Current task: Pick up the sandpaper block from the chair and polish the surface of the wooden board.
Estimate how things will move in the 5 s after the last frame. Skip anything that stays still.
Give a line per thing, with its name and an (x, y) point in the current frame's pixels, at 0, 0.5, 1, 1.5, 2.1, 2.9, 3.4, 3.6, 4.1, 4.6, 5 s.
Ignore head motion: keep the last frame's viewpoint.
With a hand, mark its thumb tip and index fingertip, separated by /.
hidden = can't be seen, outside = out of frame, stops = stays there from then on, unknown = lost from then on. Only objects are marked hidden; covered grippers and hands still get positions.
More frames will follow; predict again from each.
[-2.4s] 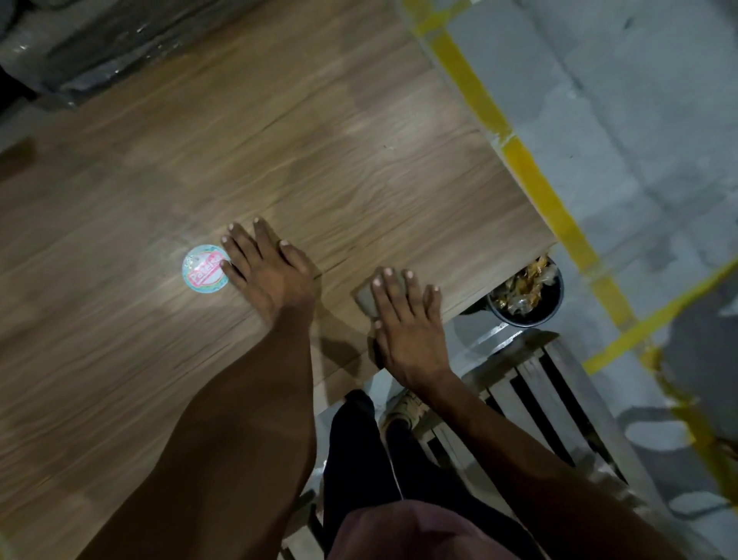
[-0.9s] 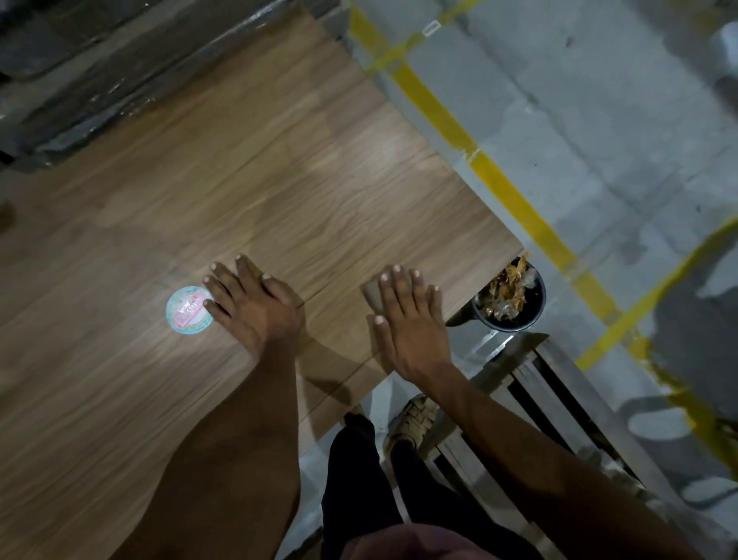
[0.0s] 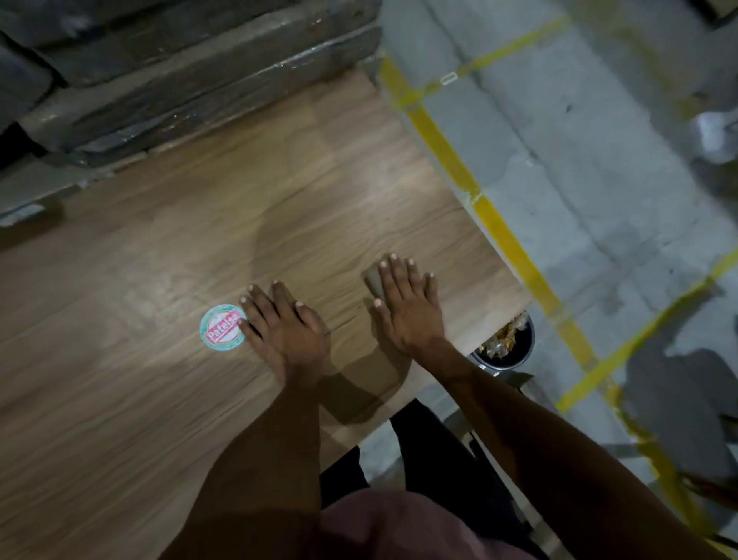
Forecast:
grey-brown folded sandpaper block: (385, 279) (372, 236) (353, 203) (317, 184) (312, 137) (308, 106) (319, 100) (332, 97) (332, 127) (356, 142) (383, 167)
left hand: (298, 307)/(274, 287) (306, 246)/(280, 234) (304, 224)/(278, 215) stops
right hand: (380, 298)/(389, 265) (368, 253)/(372, 221) (345, 220)/(353, 190) (319, 202)/(314, 168) (312, 151)/(315, 122) (308, 120)/(313, 98) (319, 113)/(321, 90) (329, 111)/(335, 89) (337, 144)/(339, 119) (358, 159)/(366, 132) (379, 183)/(392, 158)

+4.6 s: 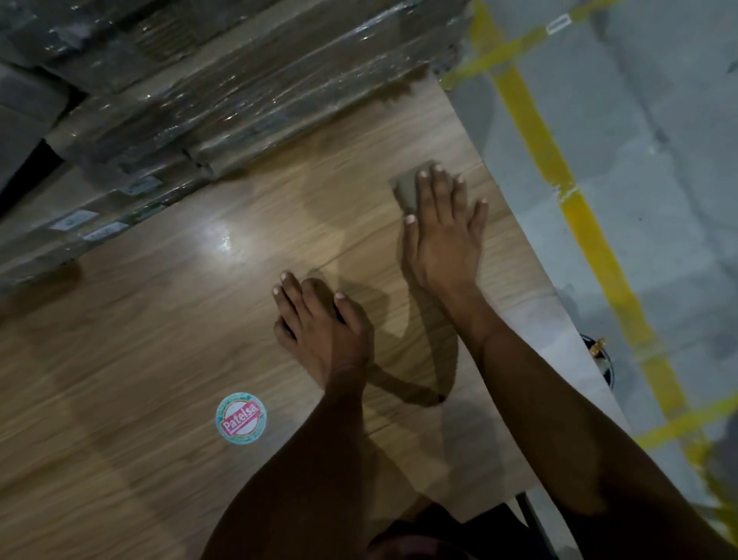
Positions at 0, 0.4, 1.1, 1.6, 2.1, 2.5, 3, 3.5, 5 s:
grey-brown folded sandpaper block: (416, 191) (448, 228) (469, 268) (483, 303) (464, 348) (478, 370) (507, 395) (554, 436) (562, 421)
left hand: (338, 299)/(309, 284) (338, 298)/(309, 284) (337, 298)/(309, 284) (340, 299)/(308, 284) (394, 378)/(359, 343) (425, 403)/(364, 347) (429, 406)/(364, 343) (419, 439)/(391, 401) (429, 478)/(405, 437)
right hand: (416, 216)/(432, 175) (441, 251)/(463, 214) (467, 296)/(481, 255) (474, 330)/(494, 290) (463, 378)/(469, 332) (473, 400)/(482, 355) (506, 427)/(514, 377) (548, 462)/(557, 413) (558, 448)/(573, 401)

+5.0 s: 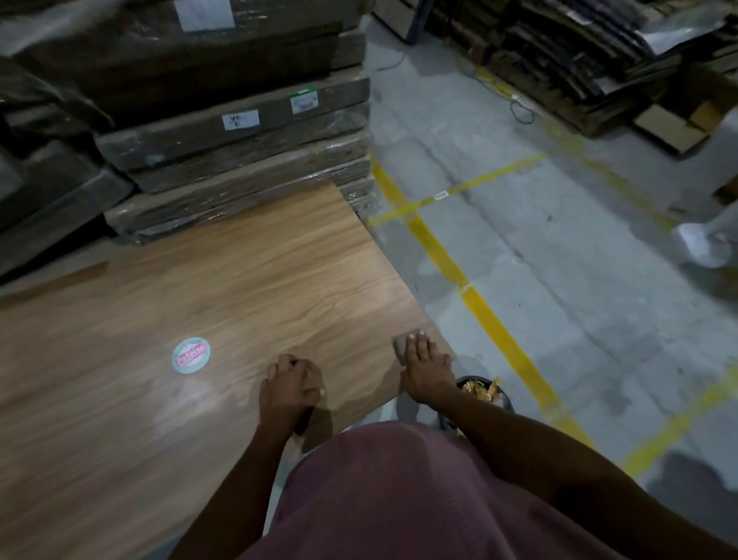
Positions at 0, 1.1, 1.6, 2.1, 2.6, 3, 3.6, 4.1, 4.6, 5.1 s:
grey-brown folded sandpaper block: (409, 349) (399, 312) (388, 291) (384, 282) (371, 260) (361, 250) (347, 224) (344, 212) (328, 202) (325, 193)
left hand: (321, 393)/(307, 368) (331, 331)/(322, 321) (325, 285)/(312, 279) (326, 284)/(304, 272) (323, 284)/(300, 270) (323, 284)/(300, 271) (317, 282)/(300, 272) stops
right hand: (407, 365)/(416, 337) (397, 325)/(402, 304) (384, 302)/(389, 289) (379, 296)/(385, 282) (360, 273)/(374, 255) (350, 260)/(363, 243) (342, 234)/(350, 218) (338, 220)/(346, 205) (323, 212)/(330, 196) (321, 201)/(327, 186)

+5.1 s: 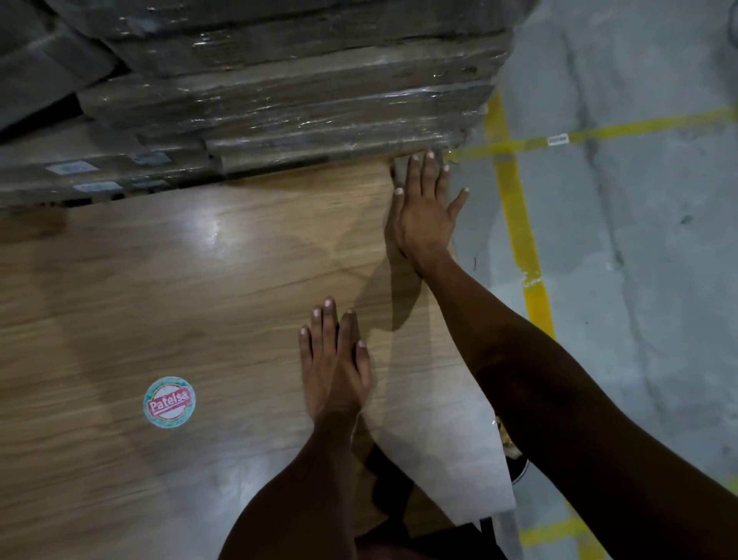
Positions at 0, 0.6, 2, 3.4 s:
grey-brown folded sandpaper block: (415, 176) (424, 208) (380, 541) outside
left hand: (357, 343)/(343, 313) (357, 345)/(343, 314) (342, 511)/(351, 513) outside
right hand: (404, 192)/(421, 161) (417, 231)/(431, 199) (414, 551)/(391, 549) outside

